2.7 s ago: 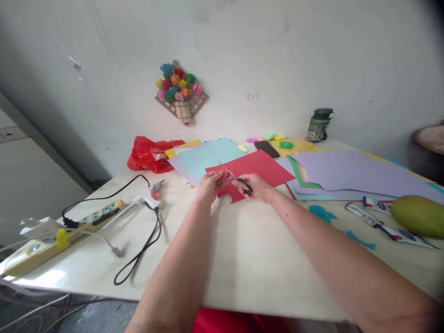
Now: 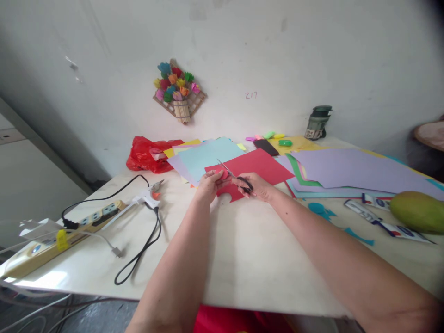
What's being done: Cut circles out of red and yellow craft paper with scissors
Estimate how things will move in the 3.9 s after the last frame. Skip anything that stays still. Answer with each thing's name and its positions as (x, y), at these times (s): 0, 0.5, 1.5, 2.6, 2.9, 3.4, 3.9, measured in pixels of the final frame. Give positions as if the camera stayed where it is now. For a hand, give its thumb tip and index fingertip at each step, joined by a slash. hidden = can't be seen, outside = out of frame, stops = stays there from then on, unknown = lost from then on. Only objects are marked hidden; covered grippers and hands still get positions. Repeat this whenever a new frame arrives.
black-handled scissors: (237, 179) (236, 179) (237, 179) (248, 166) stops
small red paper circle: (223, 174) (223, 175) (222, 175) (232, 178) stops
left hand: (225, 171)/(221, 174) (224, 171)/(221, 174) (220, 170)/(216, 173) (227, 176)/(229, 178) (229, 175)/(230, 179) (224, 169)/(228, 176) (230, 178)/(229, 181)
right hand: (231, 179)/(239, 187) (230, 180)/(238, 187) (231, 180)/(239, 187) (238, 173)/(243, 165) (237, 176)/(240, 167) (238, 178)/(240, 168) (240, 175)/(242, 166)

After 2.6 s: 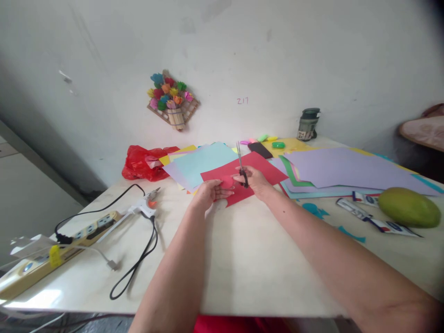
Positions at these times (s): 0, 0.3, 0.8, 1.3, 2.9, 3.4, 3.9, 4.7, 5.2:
black-handled scissors: (242, 170) (239, 171) (239, 174) (241, 173) (252, 162) hidden hidden (235, 182) (235, 180)
red craft paper sheet: (248, 166) (248, 166) (248, 166) (248, 166) (220, 163) (220, 167) (221, 167) (211, 168) (201, 168)
left hand: (222, 181)/(225, 183) (224, 180)/(225, 184) (219, 175)/(223, 182) (225, 183)/(224, 187) (206, 170)/(207, 171) (206, 178)/(204, 177) (214, 179)/(213, 177) (212, 179)/(212, 176) (208, 173)/(207, 172)
right hand: (232, 177)/(237, 169) (231, 181)/(234, 172) (233, 182)/(234, 172) (235, 180)/(236, 171) (243, 168)/(247, 164) unknown

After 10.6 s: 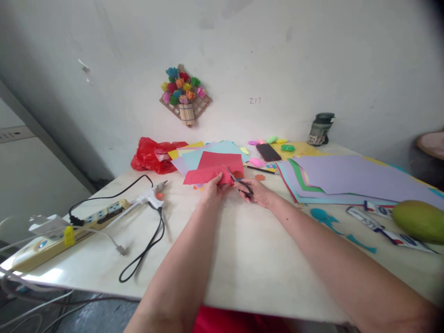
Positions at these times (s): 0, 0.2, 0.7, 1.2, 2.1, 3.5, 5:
black-handled scissors: (237, 181) (238, 181) (239, 182) (257, 178) (253, 186) (242, 182) (240, 181)
right hand: (233, 183)/(237, 189) (233, 183)/(238, 189) (233, 183)/(239, 189) (258, 179)/(259, 187) (251, 187)/(253, 195) (235, 184)/(245, 190) (235, 185)/(245, 190)

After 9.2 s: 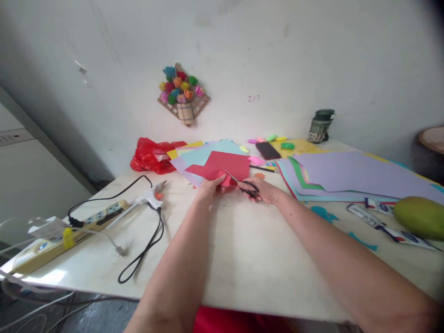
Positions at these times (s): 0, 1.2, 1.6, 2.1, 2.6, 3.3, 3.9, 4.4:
left hand: (227, 175)/(223, 178) (227, 178)/(223, 182) (227, 178)/(222, 182) (224, 175)/(220, 183) (224, 174)/(220, 183) (222, 172)/(219, 182) (217, 168)/(217, 172) (218, 169)/(217, 171)

